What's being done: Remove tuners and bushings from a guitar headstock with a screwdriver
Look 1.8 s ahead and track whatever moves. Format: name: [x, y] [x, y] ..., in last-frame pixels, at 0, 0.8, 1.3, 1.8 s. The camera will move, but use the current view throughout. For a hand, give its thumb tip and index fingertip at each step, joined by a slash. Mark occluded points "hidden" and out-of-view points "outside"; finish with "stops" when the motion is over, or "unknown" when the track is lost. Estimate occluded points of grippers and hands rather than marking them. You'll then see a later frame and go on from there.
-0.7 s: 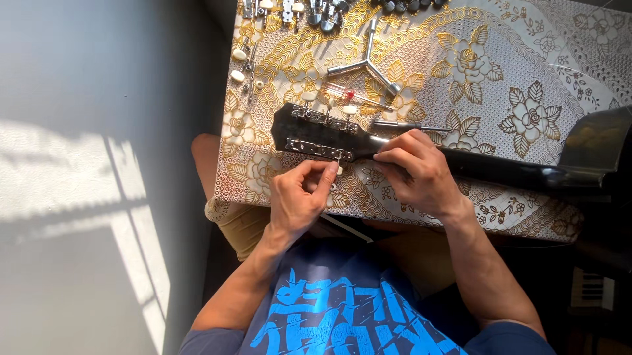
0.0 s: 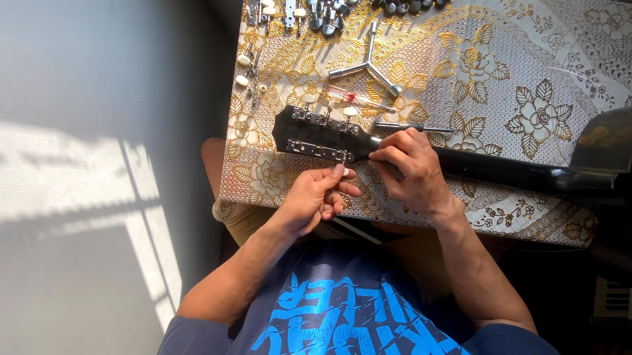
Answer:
tuner peg with white button and metal shaft: [345, 170] [284, 129] [245, 103] [248, 104]
left hand: [342, 165]/[354, 176] [236, 100]/[229, 98] [248, 99]/[235, 99] [295, 140]/[274, 112]
right hand: [375, 158]/[374, 159] [369, 159]/[372, 158] [368, 159]/[371, 158] [413, 125]/[411, 124]

